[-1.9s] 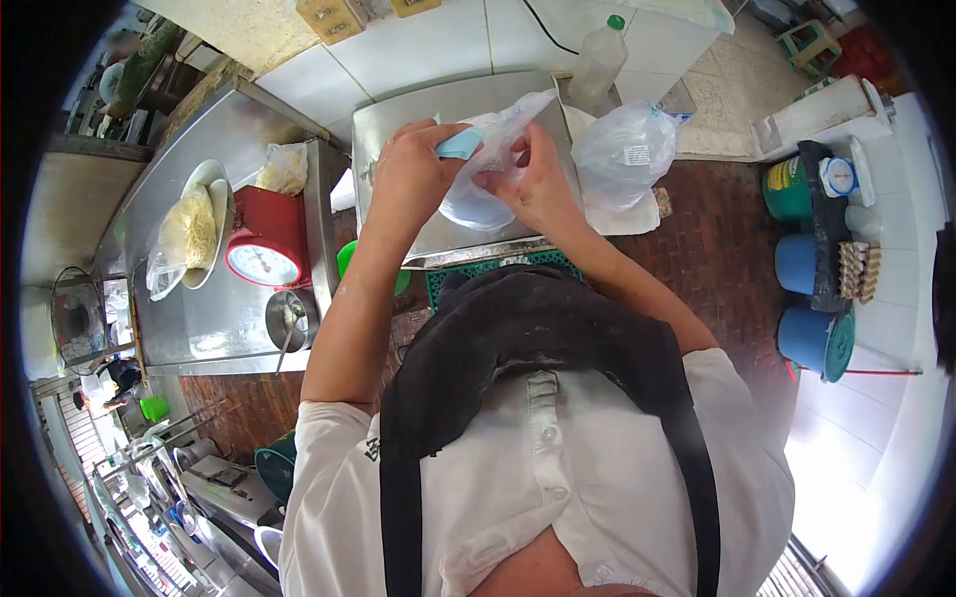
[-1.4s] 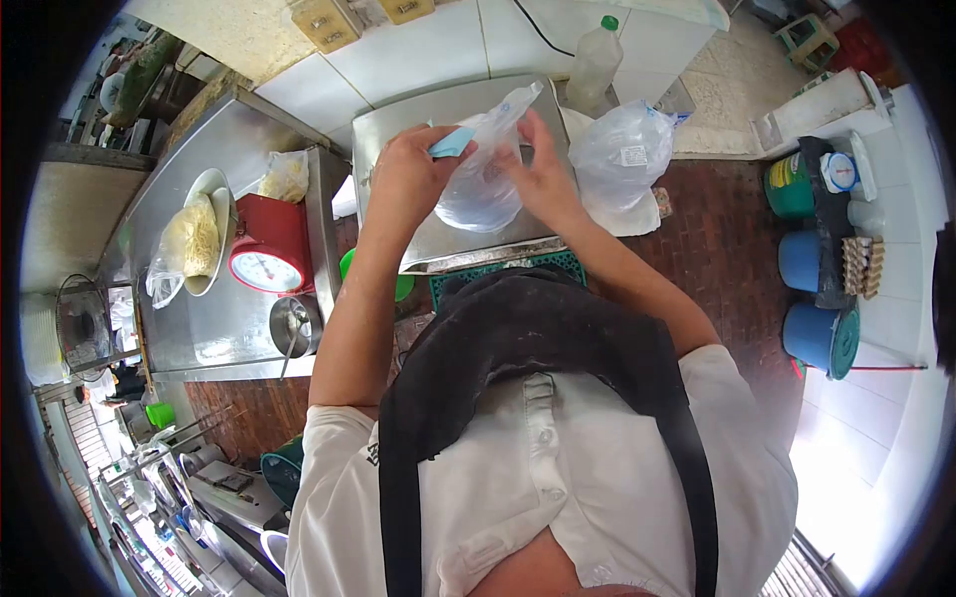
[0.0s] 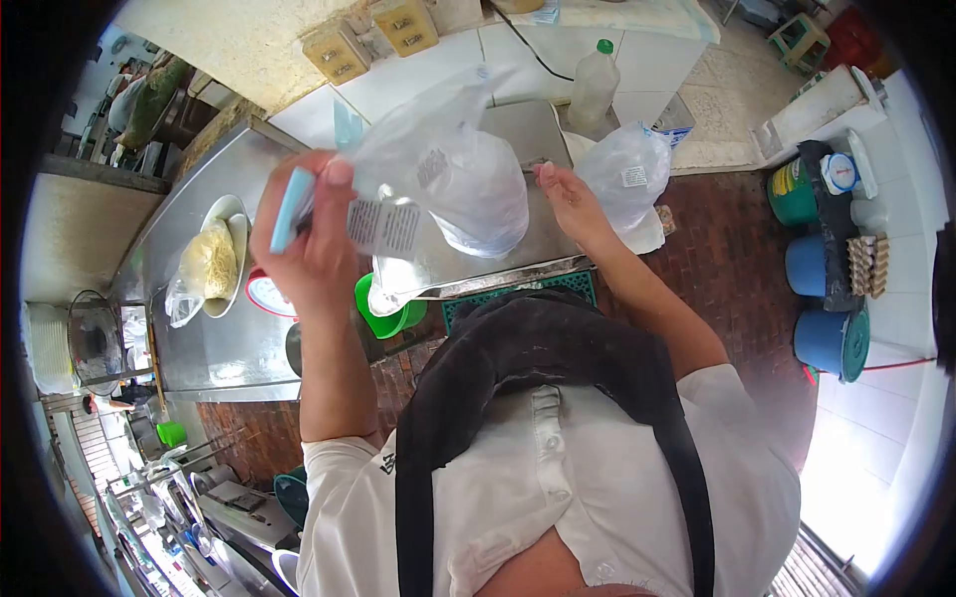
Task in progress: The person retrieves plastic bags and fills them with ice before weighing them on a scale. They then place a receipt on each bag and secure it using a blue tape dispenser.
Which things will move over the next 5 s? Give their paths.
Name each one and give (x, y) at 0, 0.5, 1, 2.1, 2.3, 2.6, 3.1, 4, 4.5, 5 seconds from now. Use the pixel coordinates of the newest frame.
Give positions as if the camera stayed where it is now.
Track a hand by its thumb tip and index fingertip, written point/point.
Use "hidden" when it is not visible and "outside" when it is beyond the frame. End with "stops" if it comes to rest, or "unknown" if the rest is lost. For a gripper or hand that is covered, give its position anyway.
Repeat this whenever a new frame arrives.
light blue strip of printed labels: (299, 209) (498, 161) (567, 164) (608, 240) (590, 246) (563, 250) (538, 237) (481, 231) (492, 243) (497, 232)
clear plastic bag: (426, 149) (692, 270) (629, 176) (616, 178) (613, 184) (625, 176) (637, 168) stops
left hand: (345, 157)/(340, 154) (524, 155)/(513, 121) (584, 171)/(579, 174) (615, 187)/(605, 173) (605, 205)/(598, 192) (573, 229)/(559, 221) (559, 230)/(550, 213) (485, 213)/(472, 214) (482, 210)/(474, 237) (489, 218)/(480, 233)
right hand: (537, 171)/(534, 168) (632, 152)/(618, 127) (662, 145)/(656, 129) (630, 197)/(646, 161) (631, 209)/(642, 177) (679, 182)/(701, 153) (559, 217)/(555, 200) (493, 200)/(500, 186) (497, 196)/(510, 187) (513, 175)/(521, 161)

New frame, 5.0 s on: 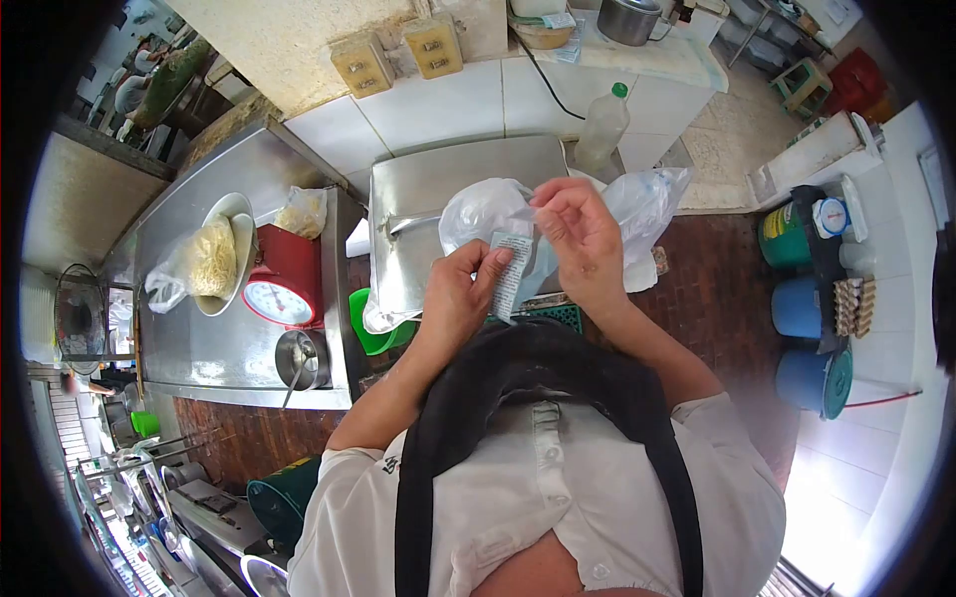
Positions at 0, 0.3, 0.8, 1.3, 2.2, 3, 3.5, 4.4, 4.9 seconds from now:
light blue strip of printed labels: (512, 266) (507, 262) (377, 210) (474, 218) (464, 214) (427, 209) (439, 282) (607, 254) (586, 222)
clear plastic bag: (484, 213) (484, 213) (484, 213) (484, 213) (492, 234) (493, 223) (495, 196) (700, 276) (603, 236)
left hand: (505, 251)/(493, 264) (512, 261)/(503, 249) (383, 219)/(382, 191) (474, 221)/(475, 195) (464, 214)/(465, 197) (439, 201)/(430, 178) (405, 222)/(387, 217) (613, 200)/(609, 201) (608, 202)/(606, 204)
right hand: (535, 214)/(543, 201) (519, 242)/(533, 189) (543, 235)/(546, 228) (503, 236)/(519, 204) (511, 262)/(556, 200) (522, 162)/(523, 150) (548, 186)/(542, 179) (655, 191)/(642, 189) (651, 204)/(646, 199)

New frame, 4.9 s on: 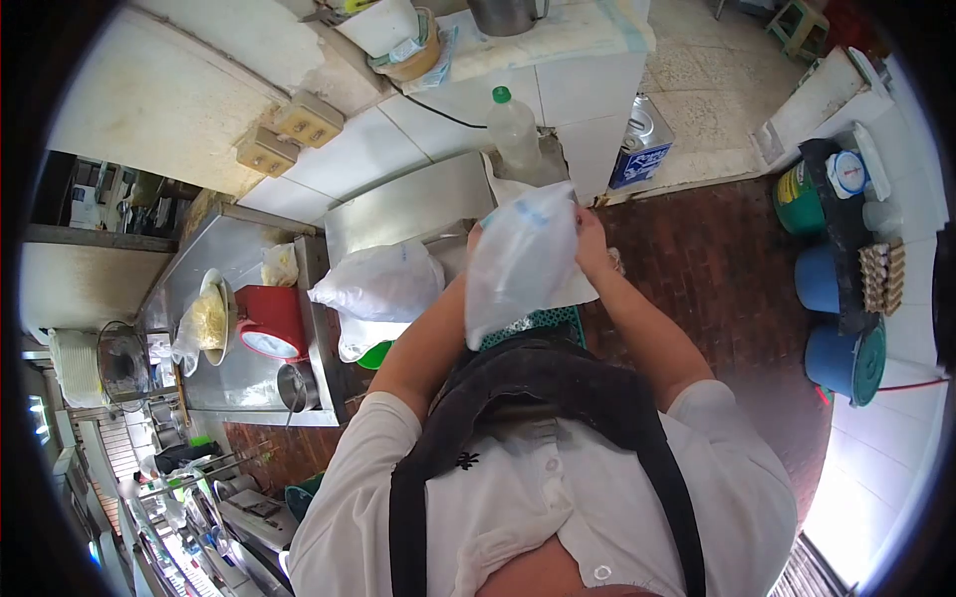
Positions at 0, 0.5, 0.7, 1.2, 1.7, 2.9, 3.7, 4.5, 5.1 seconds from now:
light blue strip of printed labels: (473, 256) (494, 224) (474, 229) (473, 231) (495, 243) (354, 341) (366, 326) (313, 340) (317, 361)
clear plastic bag: (520, 257) (545, 217) (542, 219) (535, 229) (531, 217) (487, 244) stops
left hand: (512, 223)/(515, 222) (502, 226)/(492, 226) (493, 229)/(489, 223) (492, 236)/(491, 227) (512, 250)/(498, 224) (268, 392)/(258, 358) (286, 357)/(298, 375) (312, 325)/(311, 321) (318, 336)/(320, 347)
right hand: (564, 213)/(564, 207) (569, 224)/(578, 205) (576, 242)/(590, 193) (572, 255)/(586, 213) (525, 237)/(561, 175) (353, 321)/(355, 299) (366, 315)/(373, 298) (309, 330)/(297, 310) (311, 331)/(308, 327)

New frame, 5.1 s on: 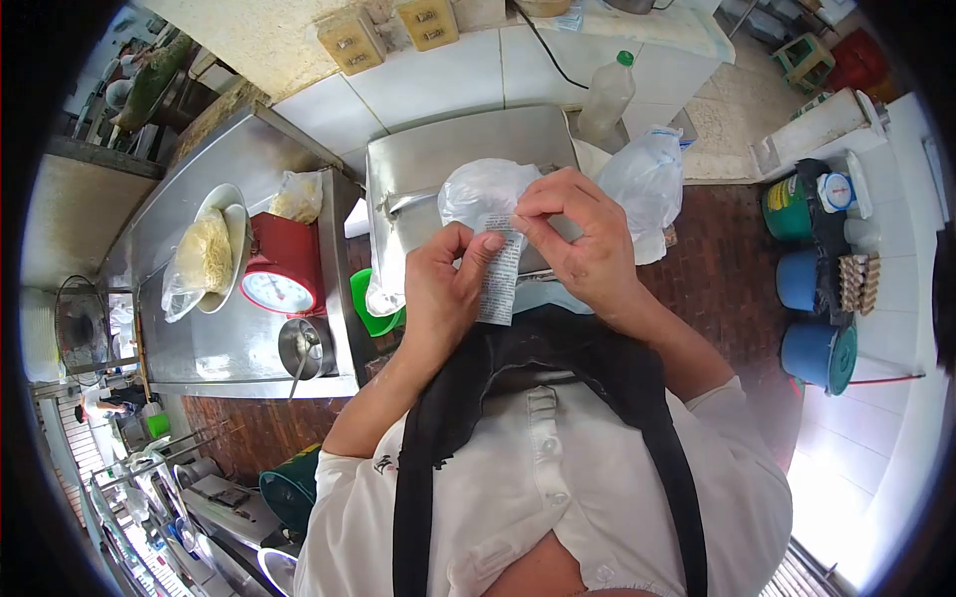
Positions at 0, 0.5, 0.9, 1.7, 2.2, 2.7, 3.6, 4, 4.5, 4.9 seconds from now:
light blue strip of printed labels: (499, 266) (499, 264) (504, 284) (509, 273) (507, 253) (505, 271) (401, 166) (480, 173) stops
clear plastic bag: (484, 194) (484, 194) (484, 194) (484, 194) (484, 194) (484, 194) (484, 194) (484, 194) (484, 194) (493, 211)
left hand: (495, 233)/(480, 253) (494, 252)/(484, 245) (503, 251)/(485, 262) (508, 247)/(496, 249) (514, 248)/(505, 250) (508, 253)/(498, 257) (348, 182)/(364, 141) (476, 188)/(474, 161) (478, 187)/(476, 170) (480, 184)/(477, 169)
right hand: (520, 215)/(527, 206) (515, 240)/(524, 230) (524, 238)/(534, 229) (527, 225)/(539, 214) (527, 225)/(539, 218) (542, 220)/(556, 186) (541, 232)/(545, 221) (514, 211)/(519, 204) (496, 211)/(542, 150) (513, 183)/(536, 159)

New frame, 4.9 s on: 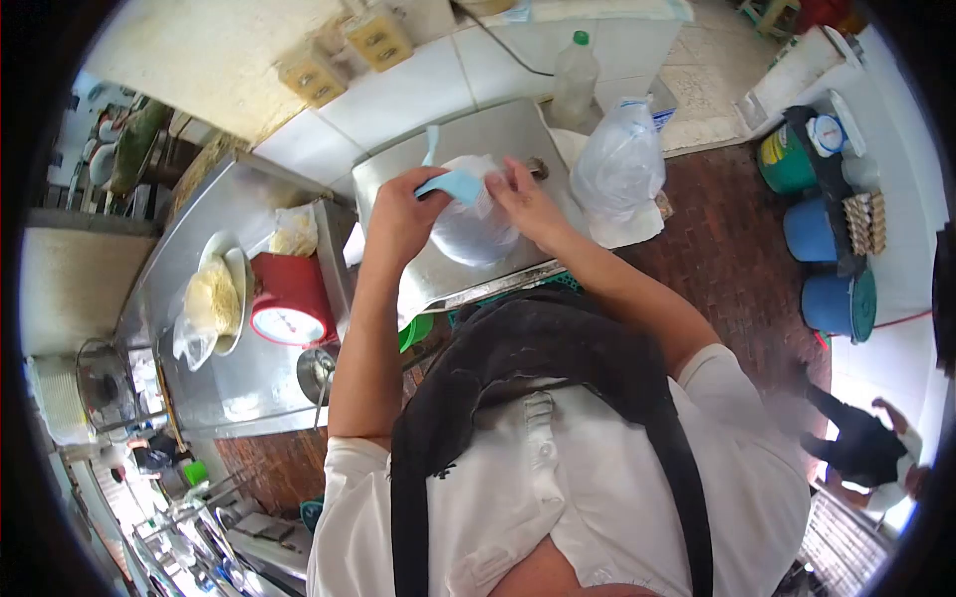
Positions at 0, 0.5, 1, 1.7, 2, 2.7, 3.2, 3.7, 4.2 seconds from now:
light blue strip of printed labels: (451, 182) (447, 184) (406, 197) (289, 187) (251, 313) (268, 364) (370, 234) (542, 271) (572, 140)
clear plastic bag: (475, 213) (530, 197) (533, 192) (504, 171) (517, 181) (622, 274) (579, 323) (682, 356) (694, 69)
left hand: (450, 189)/(446, 175) (450, 192)/(446, 168) (403, 202)/(405, 180) (316, 166)/(311, 162) (285, 261)/(279, 246) (299, 323)/(293, 290) (375, 243)/(391, 191) (549, 290)/(550, 254) (593, 114)/(588, 107)
right hand: (488, 183)/(508, 154) (511, 188)/(523, 159) (537, 189)/(538, 164) (538, 185)/(536, 169) (563, 154)/(536, 161) (590, 165)/(559, 180) (583, 196)/(564, 195) (622, 206)/(608, 207) (672, 109)/(656, 101)

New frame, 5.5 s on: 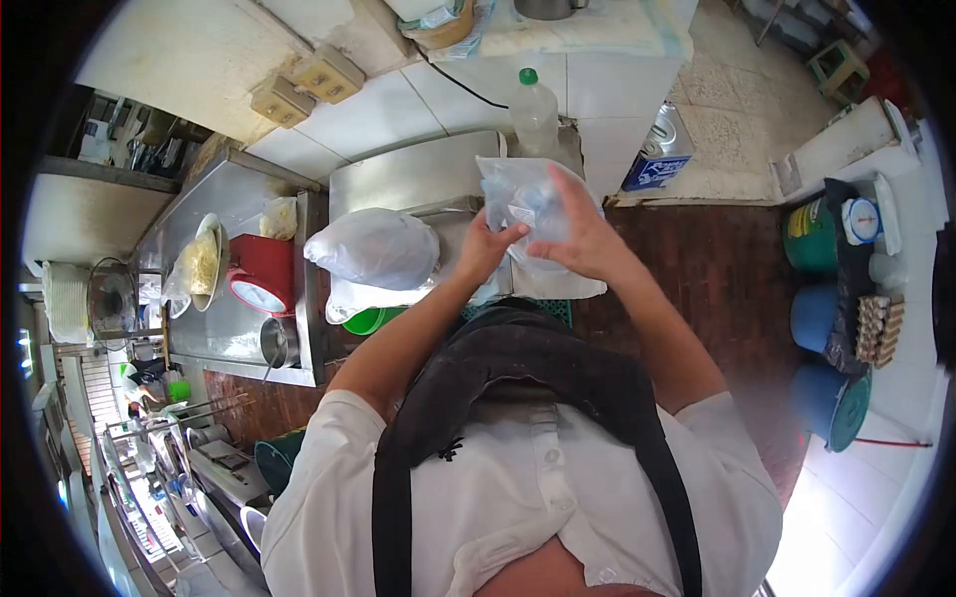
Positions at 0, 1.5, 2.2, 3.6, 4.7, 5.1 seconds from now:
light blue strip of printed labels: (497, 213) (309, 316) (314, 325) (316, 310) (314, 269) (319, 269)
clear plastic bag: (530, 201) (387, 269) stops
left hand: (523, 221)/(514, 207) (300, 292)/(307, 292) (310, 301)/(321, 304) (321, 296)/(327, 296) (318, 254)/(317, 231) (321, 252)/(320, 228)
right hand: (537, 237)/(560, 159) (306, 301)/(297, 256) (306, 303)/(304, 294) (313, 294)/(303, 251) (347, 272)/(353, 252) (344, 273)/(373, 211)

